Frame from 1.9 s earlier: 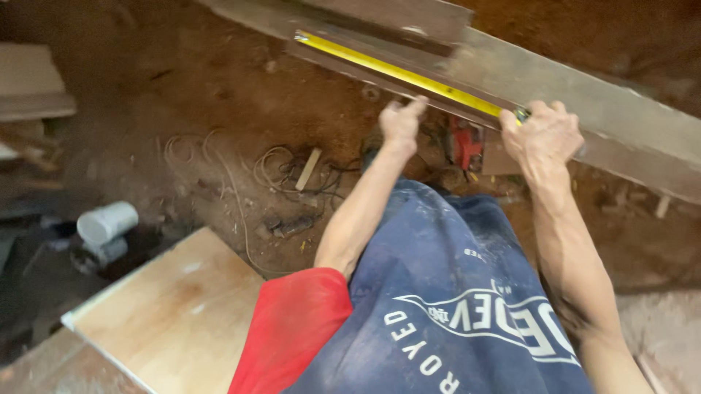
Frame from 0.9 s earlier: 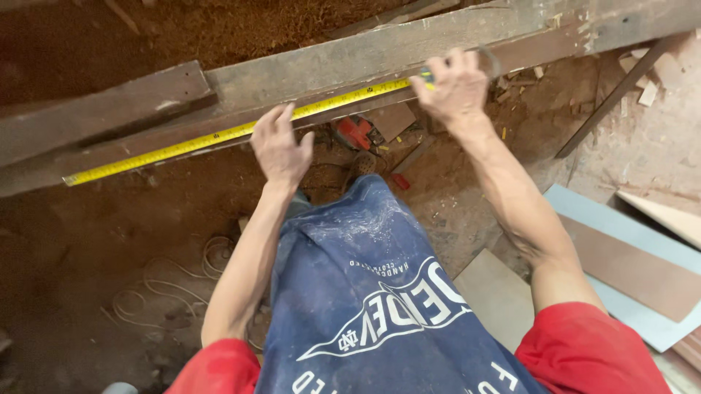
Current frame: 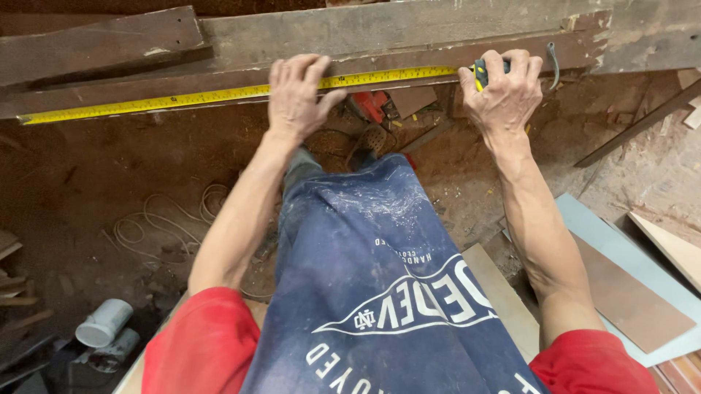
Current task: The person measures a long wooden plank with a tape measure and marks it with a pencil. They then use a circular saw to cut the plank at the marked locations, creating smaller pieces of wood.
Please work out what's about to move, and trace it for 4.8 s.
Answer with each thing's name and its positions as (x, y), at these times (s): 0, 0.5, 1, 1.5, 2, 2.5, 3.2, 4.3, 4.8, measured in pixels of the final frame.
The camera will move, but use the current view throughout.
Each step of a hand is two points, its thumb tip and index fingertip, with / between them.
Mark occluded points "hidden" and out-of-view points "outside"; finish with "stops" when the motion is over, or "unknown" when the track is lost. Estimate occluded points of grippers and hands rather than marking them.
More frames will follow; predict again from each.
yellow and grey tape measure: (485, 73) (488, 77) (482, 71) (394, 132) (323, 185) (363, 198) (224, 184) (25, 202) (65, 186)
left hand: (342, 98)/(324, 61) (361, 82)/(355, 76) (362, 79)/(357, 75) (361, 130)/(350, 125) (309, 177)/(307, 177) (343, 184)/(342, 162) (212, 178)/(227, 167) (14, 203)/(26, 198) (62, 189)/(69, 186)
right hand: (466, 74)/(485, 67) (478, 84)/(491, 74) (481, 75)/(494, 74) (372, 133)/(391, 122) (315, 182)/(332, 180) (348, 191)/(363, 190) (216, 193)/(219, 178) (8, 171)/(18, 169) (46, 156)/(52, 152)

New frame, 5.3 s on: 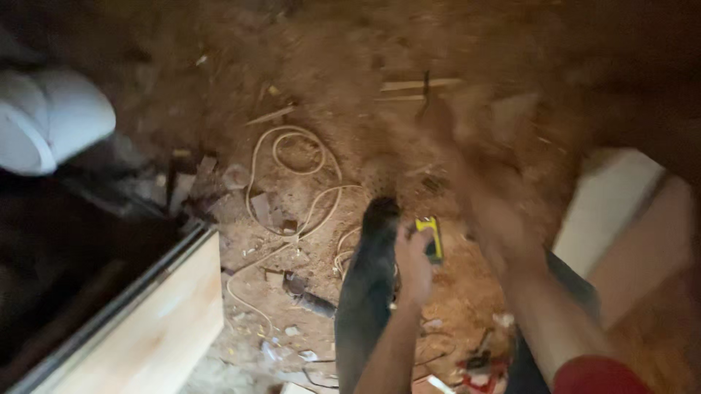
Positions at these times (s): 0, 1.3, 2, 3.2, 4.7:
yellow and grey tape measure: (429, 239) outside outside outside outside
left hand: (425, 237)/(424, 230) outside outside outside outside

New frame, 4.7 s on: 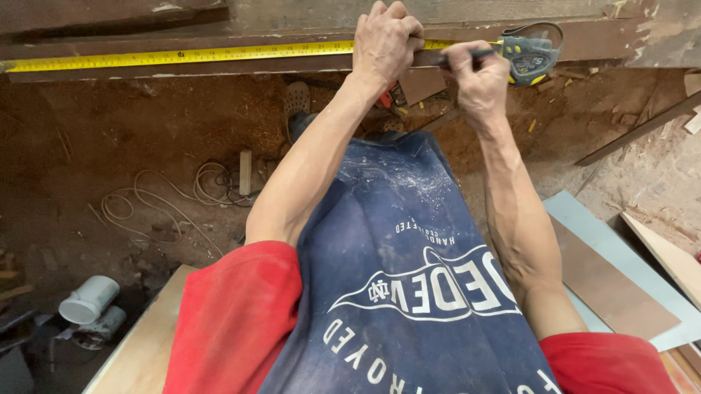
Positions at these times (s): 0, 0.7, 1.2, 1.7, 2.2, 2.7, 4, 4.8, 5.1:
yellow and grey tape measure: (527, 60) (529, 59) (527, 61) (527, 60) (526, 62) (526, 60) (505, 57) (525, 67) (527, 69)
left hand: (418, 42)/(416, 38) (420, 41)/(419, 37) (419, 43)/(418, 39) (419, 41)/(416, 38) (418, 42)/(417, 37) (416, 41)/(417, 38) (417, 41)/(425, 38) (416, 48)/(415, 41) (404, 48)/(416, 41)

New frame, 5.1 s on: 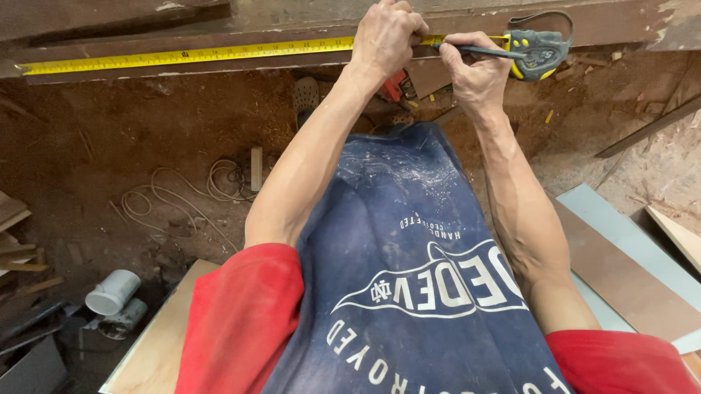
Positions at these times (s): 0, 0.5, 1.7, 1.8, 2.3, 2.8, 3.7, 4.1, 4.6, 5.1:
yellow and grey tape measure: (538, 54) (537, 53) (509, 51) (490, 76) (400, 185) (419, 173) (439, 191) stops
dark pencil: (483, 50) (483, 49) (518, 64) (502, 83) (396, 195) (416, 202) (449, 212) (393, 136) (388, 129) (389, 124)
try square with red handle: hidden hidden hidden hidden (436, 124) (436, 124) (488, 163) (402, 28) (405, 24) (406, 31)
left hand: (409, 37)/(421, 29) (413, 36)/(421, 29) (414, 43)/(414, 35) (411, 66)/(404, 57) (405, 181)/(410, 177) (414, 172)/(418, 167) (410, 154)/(416, 150) (391, 55)/(401, 38) (354, 104)/(401, 61) (349, 104)/(404, 61)
right hand: (443, 45)/(448, 40) (442, 45)/(447, 40) (486, 60)/(523, 36) (469, 86)/(500, 70) (388, 183)/(405, 175) (408, 165)/(421, 167) (459, 182)/(466, 178) (389, 103)/(390, 95) (382, 89)/(382, 86) (383, 82)/(387, 73)

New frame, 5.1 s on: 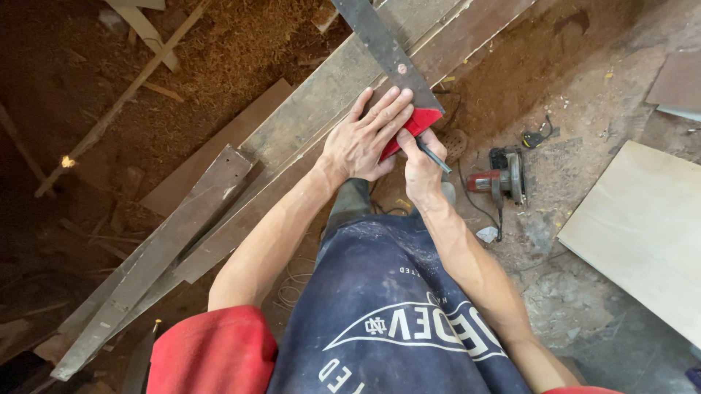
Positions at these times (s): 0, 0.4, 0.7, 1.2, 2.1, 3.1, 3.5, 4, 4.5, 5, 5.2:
dark pencil: (433, 156) (432, 153) (469, 154) (453, 82) (462, 110) hidden hidden (544, 139) stops
try square with red handle: (396, 63) (396, 64) (396, 60) (393, 53) (383, 46) (529, 92) stops
red and grey circular saw: (499, 177) (499, 177) (499, 177) (499, 177) (499, 177) (511, 178) (497, 174) (519, 197) (529, 187) (530, 172) (535, 177)
long brown wooden plank: (378, 109) (378, 109) (378, 109) (378, 109) (378, 109) (378, 109) (378, 109) (378, 109) (384, 102) (407, 120) (459, 117)
left hand: (387, 165)/(409, 103) (395, 160)/(409, 100) (395, 157)/(409, 99) (397, 157)/(410, 100) (393, 157)/(408, 104) (492, 191)/(485, 186) (456, 182)/(450, 176) (410, 180)/(408, 172) (353, 149)/(316, 122) (360, 156)/(358, 139) (400, 157)/(403, 126)
right hand: (403, 129)/(403, 115) (404, 129)/(402, 116) (454, 125)/(451, 112) (436, 73)/(436, 67) (425, 107)/(442, 122) (482, 178)/(489, 179) (490, 185)/(501, 181) (514, 212)/(518, 207) (522, 228)/(530, 215) (520, 206)/(530, 184) (527, 210)/(539, 195)

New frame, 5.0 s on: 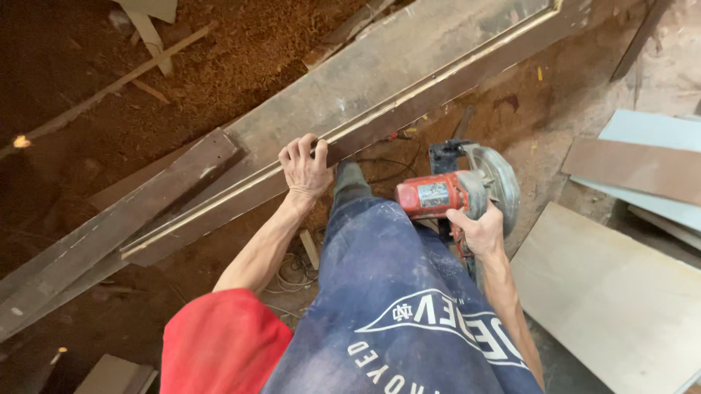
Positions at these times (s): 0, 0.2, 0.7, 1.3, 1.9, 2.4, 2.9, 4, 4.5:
red and grey circular saw: (462, 192) (474, 198) (536, 202) (515, 158) (513, 162) (516, 159) (520, 156) (516, 145) (514, 137)
long brown wooden plank: (367, 129) (403, 129) (430, 81) (438, 82) (446, 85) (440, 85) (441, 83) stops
left hand: (326, 160)/(326, 141) (359, 161)/(363, 133) (381, 99)/(385, 55) (392, 100)/(394, 56) (416, 99)/(405, 61) (414, 97)/(401, 61) (413, 98)/(400, 61) (390, 99)/(408, 58) (382, 86)/(406, 59)
right hand: (451, 211)/(460, 196) (457, 216)/(467, 207) (471, 226)/(483, 216) (426, 176)/(453, 154) (425, 177)/(451, 154) (430, 172)/(451, 151) (433, 169)/(452, 150) (428, 164)/(452, 139) (428, 157)/(447, 134)

